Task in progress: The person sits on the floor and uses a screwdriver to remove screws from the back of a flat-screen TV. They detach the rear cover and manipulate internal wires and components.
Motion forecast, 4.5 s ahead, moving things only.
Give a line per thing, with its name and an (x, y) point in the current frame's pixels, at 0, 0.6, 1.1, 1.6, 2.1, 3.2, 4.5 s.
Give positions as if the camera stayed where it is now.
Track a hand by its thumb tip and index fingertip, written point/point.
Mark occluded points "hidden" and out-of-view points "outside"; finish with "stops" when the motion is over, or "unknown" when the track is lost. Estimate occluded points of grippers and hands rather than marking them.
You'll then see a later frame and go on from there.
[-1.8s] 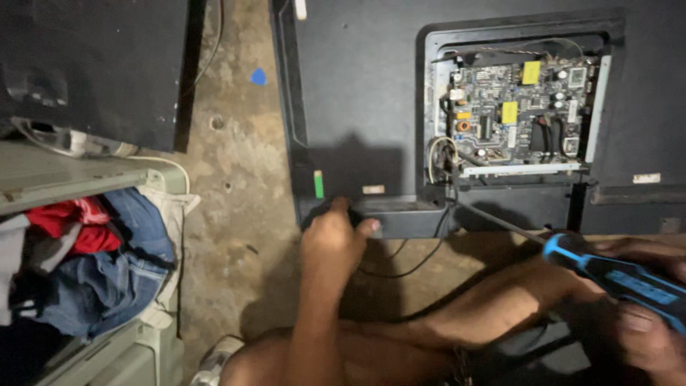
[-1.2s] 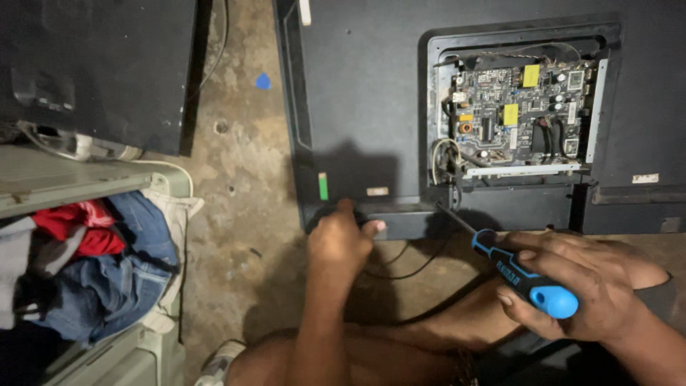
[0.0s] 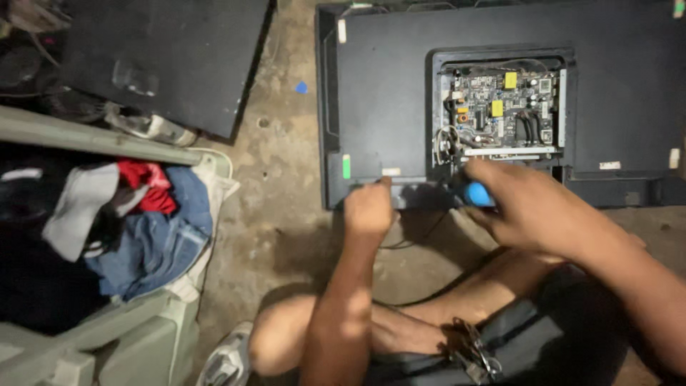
blue and black screwdriver: (469, 193) (524, 240) (396, 294) (330, 277) (312, 253) (315, 262) (310, 274)
left hand: (396, 213)/(386, 189) (394, 196)/(387, 177) (300, 175)/(305, 172) (320, 200)/(326, 190) (340, 234)/(333, 226) (344, 230)/(338, 218) (291, 200)/(292, 192)
right hand: (466, 212)/(473, 181) (531, 273)/(576, 225) (407, 319)/(427, 285) (327, 294)/(330, 261) (301, 271)/(327, 241) (311, 283)/(317, 242) (307, 288)/(303, 253)

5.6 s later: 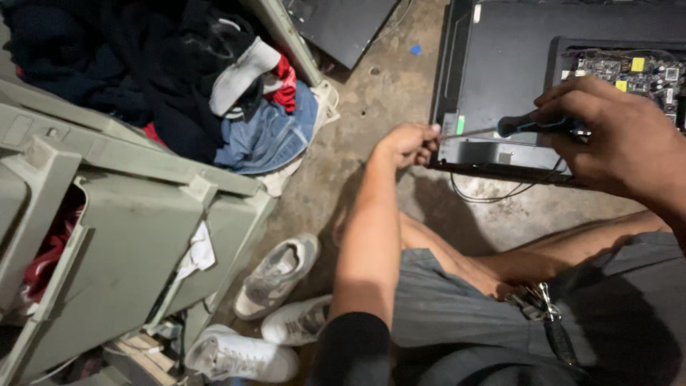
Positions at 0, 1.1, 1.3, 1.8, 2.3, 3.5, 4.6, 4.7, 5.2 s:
blue and black screwdriver: (514, 125) (451, 140) (451, 139) hidden hidden hidden hidden hidden hidden
left hand: (437, 128)/(438, 142) (442, 160)/(441, 155) (442, 160)/(441, 154) (441, 162)/(435, 158) (439, 170)/(440, 161) (447, 153)/(447, 148) stops
right hand: (544, 141)/(546, 116) (462, 139)/(452, 126) (459, 140)/(453, 126) (437, 160)/(426, 139) (440, 158)/(446, 130) (471, 154)/(464, 130) (473, 152)/(461, 132) (474, 151)/(470, 130) (493, 155)/(464, 144)

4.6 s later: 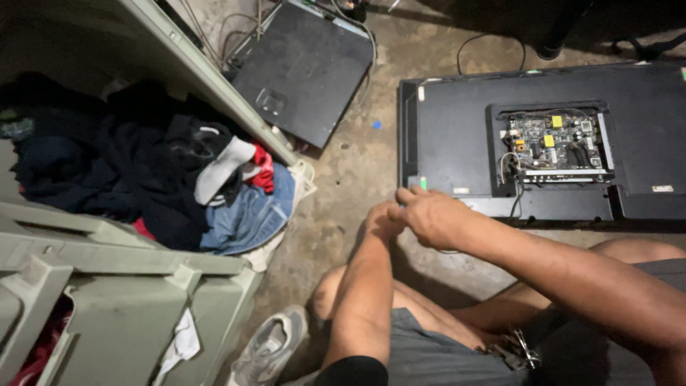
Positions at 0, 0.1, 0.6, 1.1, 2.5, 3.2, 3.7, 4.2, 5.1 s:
blue and black screwdriver: hidden hidden hidden (435, 189) (413, 181) (407, 155) (400, 157) (410, 157) (577, 243)
left hand: (403, 218)/(402, 216) (403, 218)/(402, 215) (401, 218)/(402, 215) (393, 221)/(389, 220) (400, 209)/(406, 191) (420, 181)/(413, 181) (419, 174)/(412, 169) (418, 181)/(411, 176) (383, 166)/(388, 171)
right hand: (411, 222)/(398, 207) (412, 220)/(405, 204) (427, 223)/(402, 216) (465, 194)/(446, 181) (436, 184)/(421, 178) (410, 171)/(404, 159) (408, 164)/(397, 139) (404, 168)/(405, 139) (609, 274)/(607, 250)

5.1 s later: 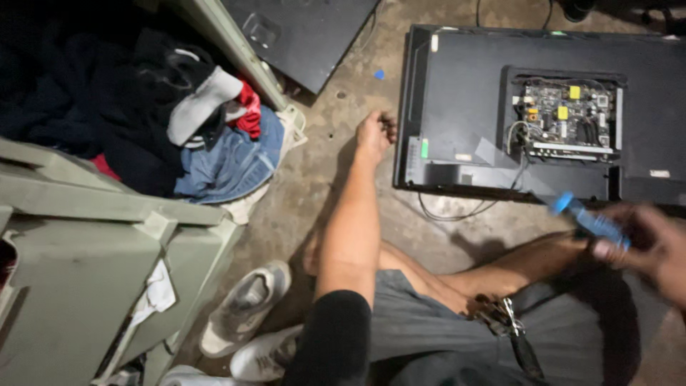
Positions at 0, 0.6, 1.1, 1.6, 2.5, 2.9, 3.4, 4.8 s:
blue and black screwdriver: (573, 211) (525, 353) stops
long black plastic TV rear cover: (557, 180) (557, 180) (557, 176) (562, 181) (557, 199) (564, 196) (563, 202) (507, 224)
left hand: (382, 112)/(387, 118) (394, 142)/(389, 153) (392, 142)/(386, 154) (388, 130)/(383, 155) (408, 142)/(394, 158) (489, 208)/(480, 207) (448, 177)/(445, 175) (406, 169)/(380, 163)
right hand: (596, 245)/(600, 222) (535, 272)/(542, 256) (444, 186)/(453, 156) (445, 192)/(454, 161) (619, 218)/(626, 180) (619, 222)/(623, 183) (617, 235)/(624, 189) (589, 235)/(598, 214)

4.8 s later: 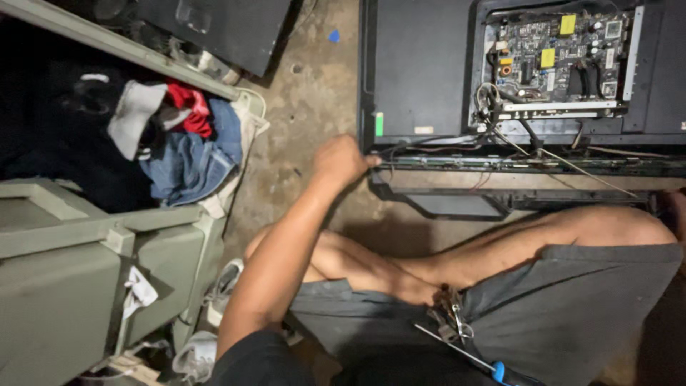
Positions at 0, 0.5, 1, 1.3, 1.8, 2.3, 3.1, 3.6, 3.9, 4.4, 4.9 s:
long black plastic TV rear cover: (531, 200) (541, 193) (560, 197) stops
left hand: (378, 162)/(350, 156) (377, 168)/(356, 164) (382, 148)/(358, 145) (388, 145)/(366, 140) stops
right hand: (645, 215)/(663, 187) (661, 225)/(675, 191) (662, 253)/outside (661, 259)/outside (658, 260)/outside (656, 258)/outside (651, 250)/(682, 237) outside (592, 147)/(605, 139) (560, 150)/(561, 141) (558, 158)/(561, 146)

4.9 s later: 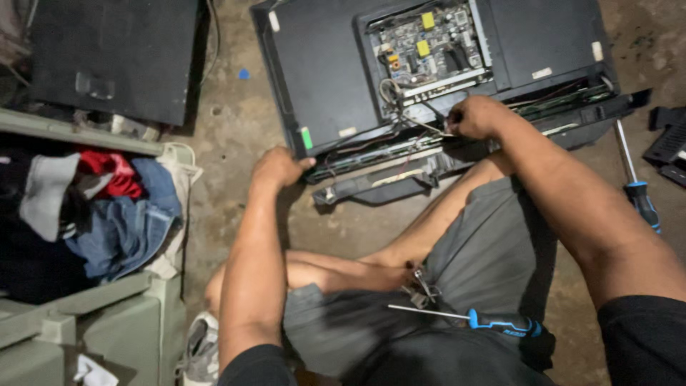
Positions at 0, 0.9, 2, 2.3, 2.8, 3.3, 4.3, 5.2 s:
left hand: (313, 163)/(292, 162) (319, 167)/(300, 168) (312, 173)/(311, 176) (311, 176)/(311, 174) (311, 175)/(311, 176) (304, 183)/(311, 175) (293, 187)/(293, 185) (293, 184)/(294, 182)

